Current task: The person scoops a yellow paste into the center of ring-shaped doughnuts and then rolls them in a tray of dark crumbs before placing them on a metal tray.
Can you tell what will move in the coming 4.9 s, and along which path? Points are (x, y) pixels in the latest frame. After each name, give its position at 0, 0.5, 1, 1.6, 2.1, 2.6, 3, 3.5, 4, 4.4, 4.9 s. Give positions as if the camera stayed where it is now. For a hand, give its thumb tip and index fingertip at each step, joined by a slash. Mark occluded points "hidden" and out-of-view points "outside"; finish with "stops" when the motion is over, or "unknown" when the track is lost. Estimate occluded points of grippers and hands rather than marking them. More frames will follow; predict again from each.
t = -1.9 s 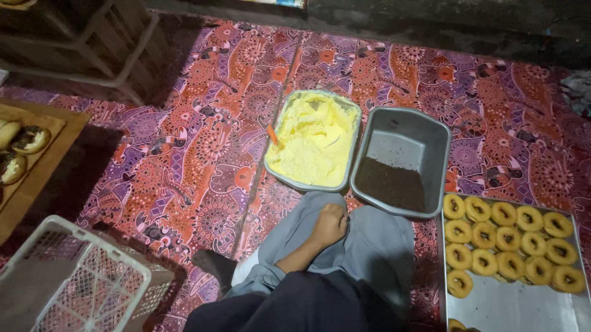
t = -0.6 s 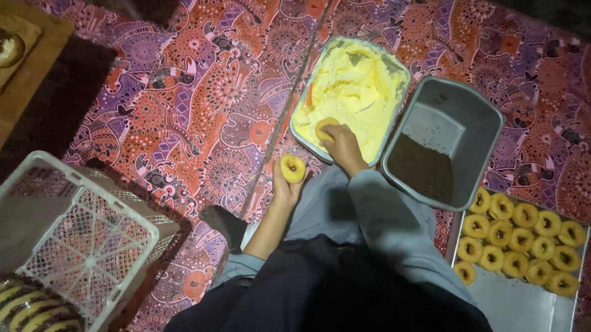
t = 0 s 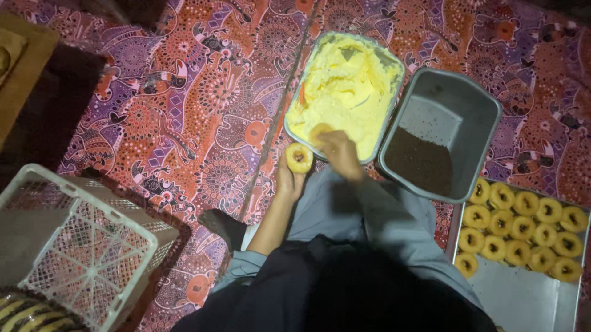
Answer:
ring doughnut: (298, 158) (297, 157) (302, 157) (405, 154) (420, 154) (458, 176) (500, 280) hidden hidden hidden hidden
ring doughnut: (321, 135) (303, 151) (335, 127) (419, 165) (442, 160) (453, 175) (493, 277) (486, 265) stops
ring doughnut: hidden hidden hidden hidden hidden hidden hidden hidden hidden (509, 314) (385, 194)
ring doughnut: hidden hidden hidden hidden hidden hidden hidden hidden hidden (518, 313) (428, 193)
left hand: (283, 151)/(296, 144) (286, 149)/(300, 143) (290, 153)/(300, 146) (400, 156)/(398, 149) (410, 145)/(421, 146) (426, 159)/(427, 154) (406, 162)/(404, 149) (399, 173)/(398, 159) (402, 185)/(401, 173) (422, 240)/(426, 233) (376, 190)/(388, 173)
right hand: (319, 147)/(318, 138) (316, 158)/(313, 148) (327, 139)/(326, 132) (431, 159)/(429, 160) (460, 167)/(463, 160) (480, 186)/(480, 177) (512, 283)/(508, 275) outside outside (500, 299)/(509, 301) (455, 200)/(441, 178)

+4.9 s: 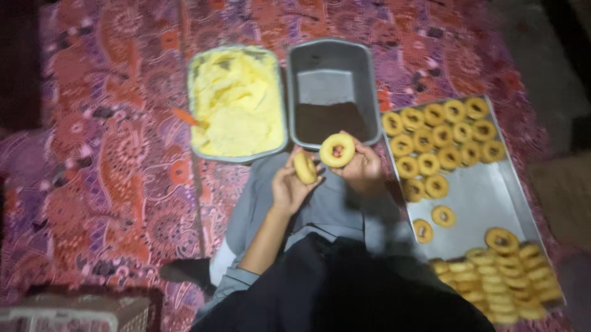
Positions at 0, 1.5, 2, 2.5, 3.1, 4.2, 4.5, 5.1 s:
ring doughnut: (304, 168) (224, 173) (222, 176) (238, 161) (324, 119) (441, 162) (460, 187) hidden
ring doughnut: (337, 150) (228, 156) (224, 166) (246, 149) (343, 120) (443, 160) (461, 187) (455, 182)
left hand: (293, 168)/(300, 150) (206, 173)/(219, 164) (208, 173)/(220, 161) (225, 164)/(234, 154) (320, 125)/(319, 119) (310, 144)/(309, 139) (293, 174)/(295, 171) (307, 172)/(307, 167)
right hand: (357, 145)/(341, 133) (234, 163)/(225, 151) (231, 165)/(223, 154) (245, 163)/(240, 149) (341, 126)/(343, 119) (434, 161)/(440, 155) (465, 179)/(465, 178) (465, 211)/(473, 210)

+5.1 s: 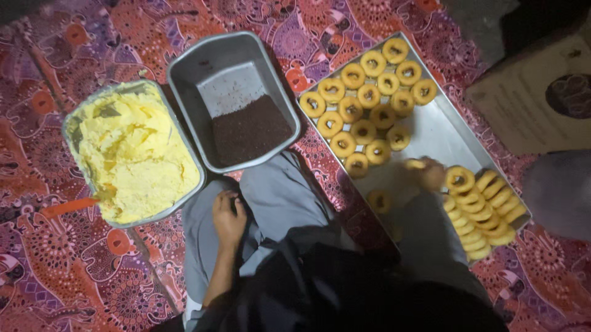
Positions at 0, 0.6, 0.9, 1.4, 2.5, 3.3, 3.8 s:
ring doughnut: hidden hidden hidden hidden (432, 178) (233, 199) (158, 233)
ring doughnut: hidden hidden hidden hidden (442, 176) (247, 207) (163, 228)
ring doughnut: hidden (429, 185) (404, 176) stops
left hand: (238, 200)/(235, 195) (240, 202)/(238, 197) (241, 202)/(239, 197) (245, 201)/(241, 196) (242, 208)/(239, 204) (225, 199)/(239, 184) (145, 239)/(156, 216)
right hand: (411, 165)/(418, 161) (395, 181)/(402, 172) (477, 165)/(492, 163) (471, 168)/(496, 167) (436, 172)/(444, 158) (251, 207)/(247, 195) (171, 231)/(166, 219)

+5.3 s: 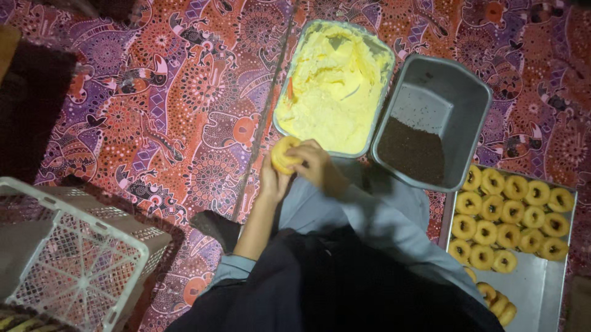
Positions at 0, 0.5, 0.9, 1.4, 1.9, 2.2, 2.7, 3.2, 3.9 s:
ring doughnut: (280, 160) (289, 156) (289, 156) (287, 160) (292, 158) (353, 154) (398, 156) (417, 150) (546, 285)
ring doughnut: (287, 152) (296, 145) (308, 164) (322, 131) (352, 157) (407, 138) (460, 144) (473, 145) (576, 287)
left hand: (266, 151)/(283, 144) (270, 152)/(288, 144) (274, 151)/(292, 144) (271, 159)/(286, 150) (279, 157)/(292, 146) (340, 152)/(350, 146) (396, 155)/(395, 151) (409, 145)/(423, 143) (347, 166)/(347, 156)
right hand: (296, 159)/(295, 145) (300, 153)/(298, 141) (307, 172)/(304, 158) (311, 137)/(312, 125) (329, 164)/(332, 147) (384, 150)/(387, 139) (437, 158)/(438, 154) (448, 158)/(463, 147) (557, 283)/(560, 286)

